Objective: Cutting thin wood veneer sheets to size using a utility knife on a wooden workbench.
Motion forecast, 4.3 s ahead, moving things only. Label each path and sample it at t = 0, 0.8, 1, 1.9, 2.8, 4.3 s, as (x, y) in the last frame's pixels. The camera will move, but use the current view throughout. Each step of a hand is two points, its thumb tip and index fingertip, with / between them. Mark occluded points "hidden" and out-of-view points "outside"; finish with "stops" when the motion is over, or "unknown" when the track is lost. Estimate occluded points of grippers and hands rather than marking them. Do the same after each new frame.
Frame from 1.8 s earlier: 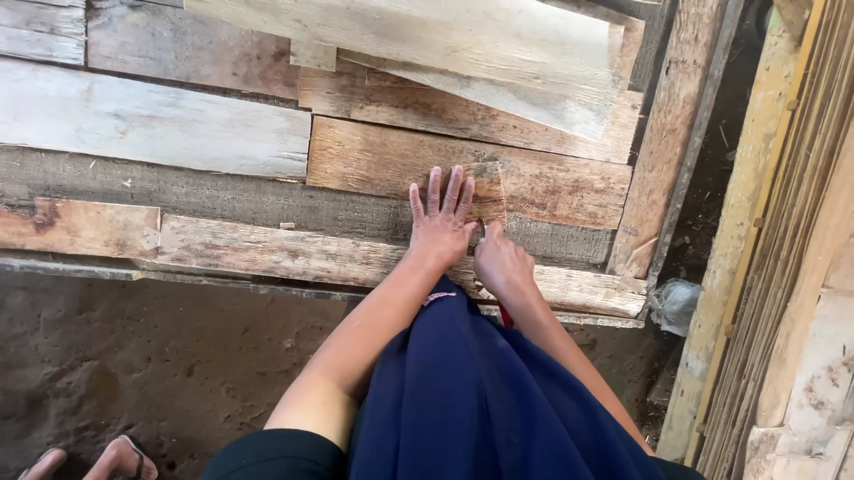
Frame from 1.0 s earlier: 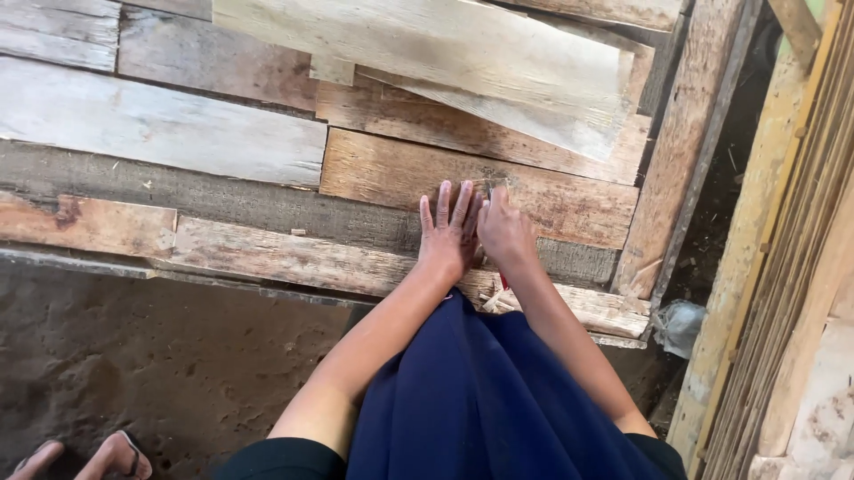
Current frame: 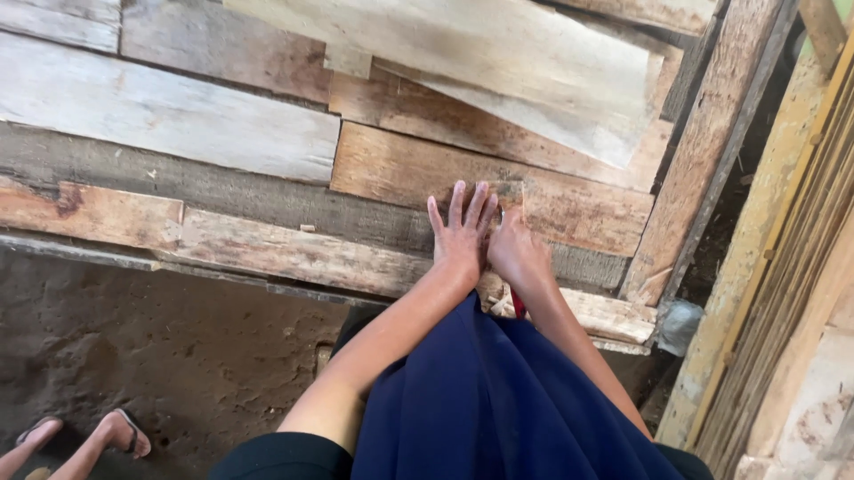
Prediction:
red utility knife: (518, 299) (510, 317) (512, 326) (596, 248) stops
left hand: (491, 239)/(494, 200) (492, 240)/(493, 199) (494, 238)/(494, 199) (487, 226)/(483, 179) (488, 214)/(483, 179) (494, 203)/(478, 220)
right hand: (499, 229)/(505, 230) (496, 251)/(502, 254) (501, 257)/(504, 260) (551, 224)/(566, 222) (517, 218)/(526, 210) (506, 192)/(514, 214)

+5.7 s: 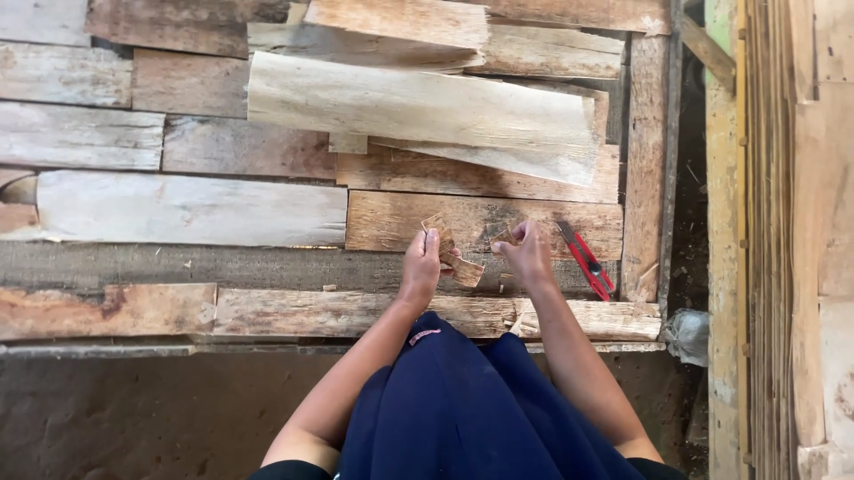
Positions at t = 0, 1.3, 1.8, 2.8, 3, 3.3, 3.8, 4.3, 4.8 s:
small brown veneer scrap: (452, 256) (677, 237) (739, 114) hidden hidden hidden hidden hidden hidden
long pale curled veneer sheet: (420, 104) (420, 104) (420, 104) (420, 104) (452, 112) (439, 101) (441, 115) (431, 113) (429, 108)
orange veneer sheet: (396, 20) (396, 20) (396, 20) (396, 20) (396, 20) (396, 20) (396, 20) (403, 14) outside
left hand: (432, 233)/(444, 244) (673, 211)/(666, 222) (726, 174)/(707, 155) (568, 173)/(580, 166) (528, 164)/(537, 157) (456, 73)/(460, 67) (438, 119)/(458, 100) (450, 132)/(461, 118) (451, 122)/(461, 101)
right hand: (494, 253)/(513, 243) (686, 241)/(678, 217) (738, 114)/(741, 112) (578, 141)/(585, 136) (602, 131)/(606, 126) (572, 200)/(576, 196) (496, 59)/(476, 52) (443, 55)/(456, 44) (477, 11)/(474, 7)

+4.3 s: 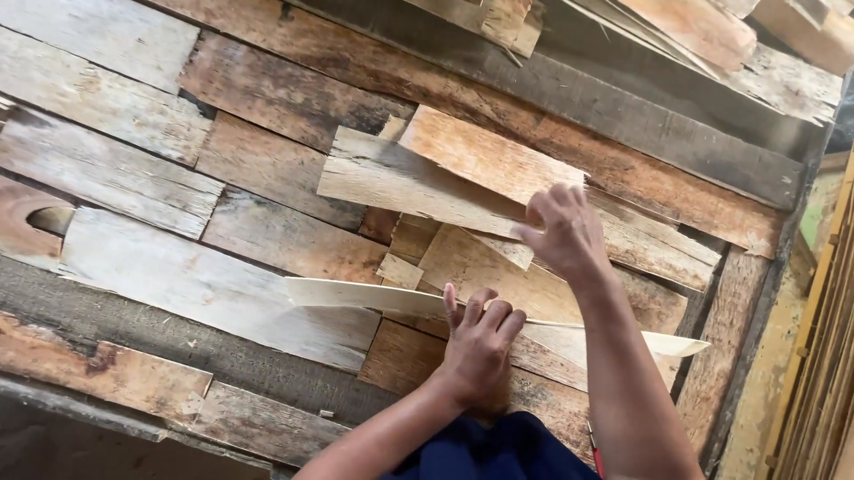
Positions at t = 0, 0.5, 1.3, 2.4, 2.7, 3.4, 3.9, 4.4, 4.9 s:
red utility knife: (595, 453) (595, 453) (595, 453) (591, 438) outside outside outside (608, 462) (598, 459)
long pale curled veneer sheet: (487, 315) (486, 284) (476, 261) (470, 235) stops
orange veneer sheet: (491, 160) (488, 146) (567, 256) stops
dark-speckled tan veneer strip: hidden hidden (577, 169) (538, 383) (545, 396) (566, 410) (505, 392) (532, 420) (535, 433)
left hand: (500, 334)/(517, 324) (504, 301)/(523, 291) (497, 258)/(527, 255) (531, 398)/(527, 375) (540, 420)/(532, 391) (562, 434)/(556, 412) (506, 418)/(495, 403) (528, 449)/(504, 416) (541, 452)/(501, 399)
right hand: (520, 232)/(538, 229) (573, 215)/(571, 211) (623, 296)/(625, 287) (582, 451)/(598, 440) (623, 456)/(630, 445) (664, 428)/(656, 419) outside outside/(594, 460) (583, 478)/(582, 455)

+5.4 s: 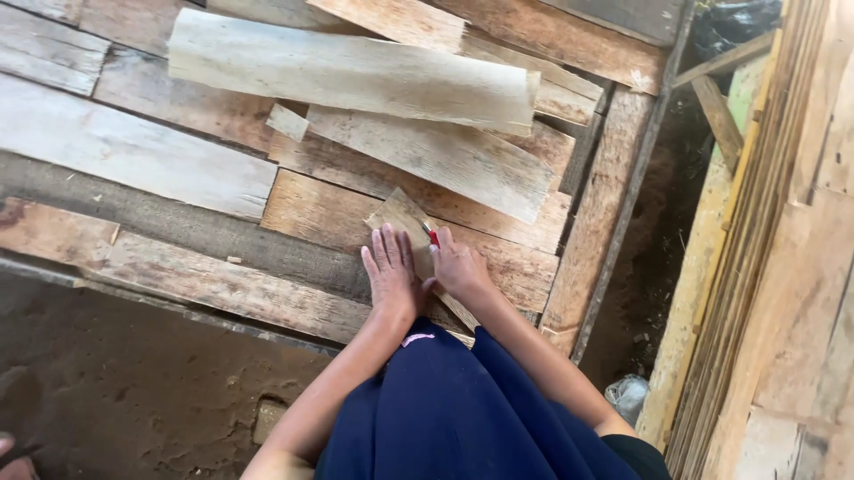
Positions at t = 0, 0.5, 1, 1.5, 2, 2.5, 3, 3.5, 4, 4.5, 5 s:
red utility knife: (434, 239) (396, 223) (399, 222) (400, 221) (395, 219) (407, 228) (419, 240) (425, 250) (430, 258) (441, 272) (446, 275)
right hand: (432, 249)/(439, 247) (396, 234)/(404, 232) (400, 235)/(407, 232) (401, 235)/(407, 226) (394, 230)/(406, 228) (413, 242)/(418, 240) (426, 268)/(432, 256) (418, 290)/(432, 265) (424, 270)/(439, 265) (446, 282)/(451, 283) (450, 288)/(453, 284)

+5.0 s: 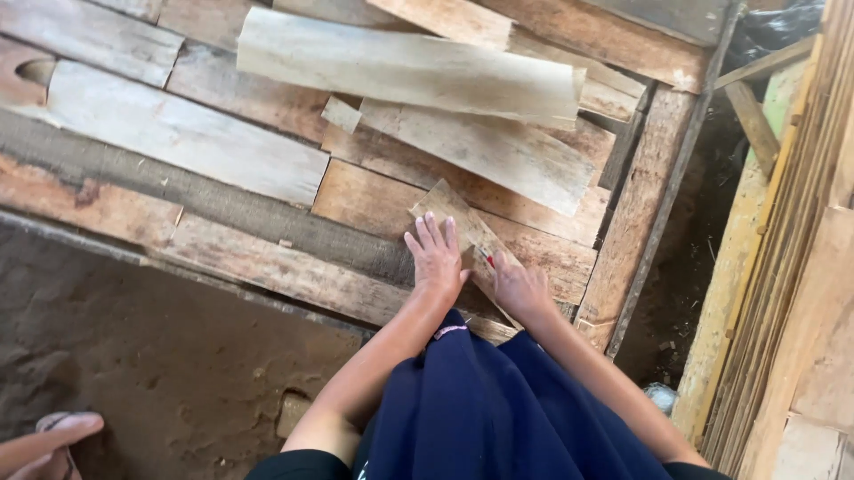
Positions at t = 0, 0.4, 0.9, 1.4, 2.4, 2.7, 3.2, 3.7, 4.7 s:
red utility knife: (490, 261) (489, 260) (483, 256) (504, 275) (550, 329) (544, 287) (527, 249) (520, 258) (632, 265)
dark-speckled tan veneer strip: (474, 248) (472, 244) (472, 247) (477, 245) (480, 251) (474, 251) (482, 226) (476, 227) (617, 232)
left hand: (471, 275)/(450, 222) (446, 232)/(436, 192) (474, 269)/(444, 211) (477, 266)/(448, 209) (476, 268)/(447, 210) (479, 271)/(446, 212) (460, 254)/(399, 214) (474, 241)/(470, 225) (546, 202)/(561, 177)
right hand: (494, 273)/(496, 270) (495, 271)/(496, 271) (487, 270)/(491, 270) (514, 298)/(513, 291) (560, 340)/(559, 340) (535, 293)/(540, 284) (508, 268)/(523, 274) (488, 261)/(499, 262) (610, 259)/(623, 246)

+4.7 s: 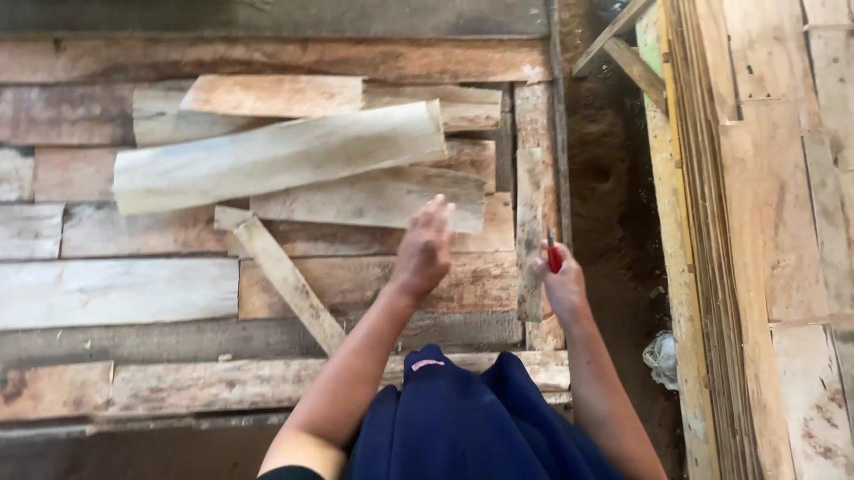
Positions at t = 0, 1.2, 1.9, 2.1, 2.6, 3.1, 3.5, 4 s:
red utility knife: (554, 259) (541, 183) (509, 107) (524, 122) (532, 186) (545, 209) (533, 209) (526, 217)
dark-speckled tan veneer strip: (530, 233) (523, 168) (511, 151) (519, 168) (524, 166) (521, 201) (517, 200) (513, 202)
left hand: (449, 235)/(452, 208) (468, 146)/(457, 98) (467, 175)/(471, 149) (471, 167)/(474, 145) (490, 172)/(494, 151) (489, 173)/(498, 143) (507, 176)/(511, 153) (510, 185)/(509, 154)
right hand: (533, 261)/(541, 244) (529, 180)/(533, 175) (493, 105)/(496, 103) (513, 128)/(517, 122) (516, 191)/(540, 177) (527, 215)/(532, 198) (522, 212)/(527, 187) (520, 222)/(525, 195)

